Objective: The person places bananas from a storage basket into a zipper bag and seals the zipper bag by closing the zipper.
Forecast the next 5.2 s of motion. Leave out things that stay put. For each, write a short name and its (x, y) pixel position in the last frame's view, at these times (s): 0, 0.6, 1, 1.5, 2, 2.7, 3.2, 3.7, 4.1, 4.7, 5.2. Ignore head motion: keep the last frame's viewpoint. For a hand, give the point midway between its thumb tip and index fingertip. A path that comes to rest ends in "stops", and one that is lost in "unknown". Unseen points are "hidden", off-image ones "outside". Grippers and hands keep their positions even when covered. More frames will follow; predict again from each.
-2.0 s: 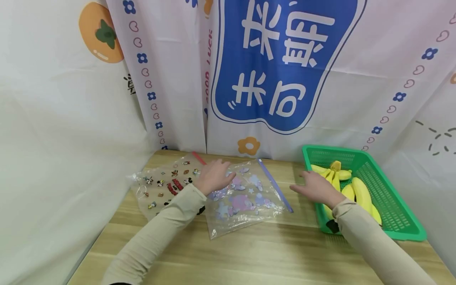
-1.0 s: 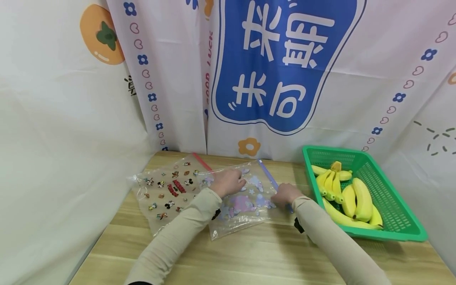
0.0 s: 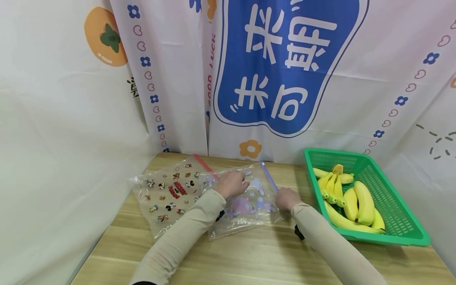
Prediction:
left hand: (239, 183) (242, 177) (248, 176) (253, 178) (251, 178) (252, 177) (251, 176) (249, 176) (251, 174) (248, 172) (239, 172)
right hand: (274, 202) (269, 199) (264, 200) (261, 203) (255, 203) (256, 197) (258, 197) (260, 195) (261, 189) (266, 184) (269, 185)

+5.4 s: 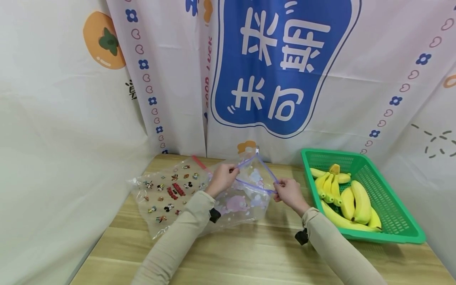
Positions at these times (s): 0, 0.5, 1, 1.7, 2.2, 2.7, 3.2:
clear zipper bag with purple zip: (239, 197) (239, 197) (239, 195) (237, 187) (236, 195) stops
left hand: (233, 172) (235, 172) (234, 171) (225, 166) (234, 167) stops
right hand: (268, 185) (266, 184) (266, 180) (270, 182) (263, 181) (279, 170) (306, 164)

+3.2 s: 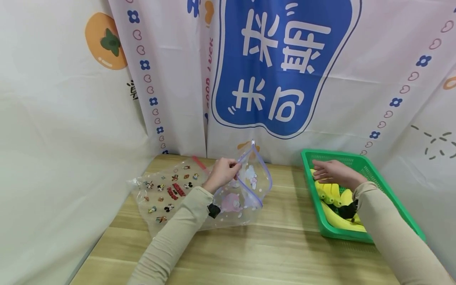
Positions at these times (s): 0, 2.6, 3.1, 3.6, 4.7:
single yellow banana: hidden hidden (360, 204) (355, 202) (343, 184)

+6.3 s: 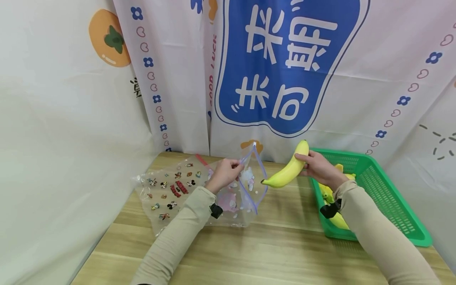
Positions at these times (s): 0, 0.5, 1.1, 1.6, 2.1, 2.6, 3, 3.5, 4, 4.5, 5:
clear zipper bag with purple zip: (235, 195) (235, 194) (235, 193) (238, 191) (240, 189) (241, 186) (244, 185) (244, 186) stops
single yellow banana: (291, 169) (276, 171) (267, 178) (263, 181) (261, 187) (253, 193) (241, 203) stops
right hand: (287, 155) (274, 156) (264, 164) (259, 167) (257, 172) (254, 178) (255, 178) (272, 168) (307, 156) (326, 161) (338, 166)

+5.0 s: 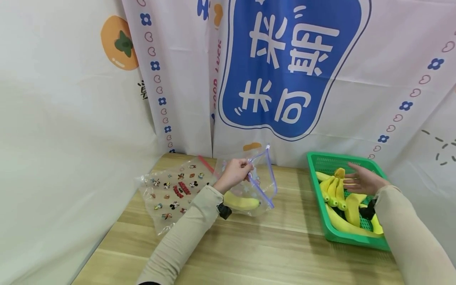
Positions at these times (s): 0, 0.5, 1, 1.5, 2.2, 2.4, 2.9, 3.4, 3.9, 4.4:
bunch of yellow bananas: (334, 190) (334, 190) (334, 190) (332, 188) (335, 192) (337, 193) (340, 196) (342, 197) (344, 193) (345, 181)
right hand: (340, 169) (342, 172) (338, 176) (335, 178) (333, 178) (333, 178) (330, 176) (329, 177) (334, 174) (337, 168)

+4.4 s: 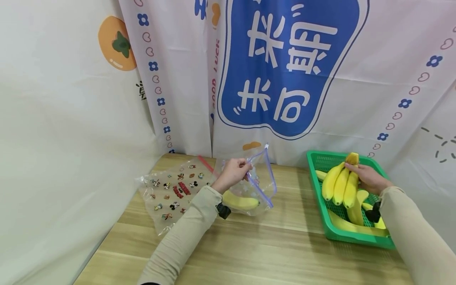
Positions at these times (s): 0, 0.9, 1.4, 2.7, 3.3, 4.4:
bunch of yellow bananas: (341, 182) (319, 175) (301, 177) (286, 180) (284, 176) (258, 191)
right hand: (337, 166) (320, 158) (306, 159) (294, 162) (293, 157) (262, 177)

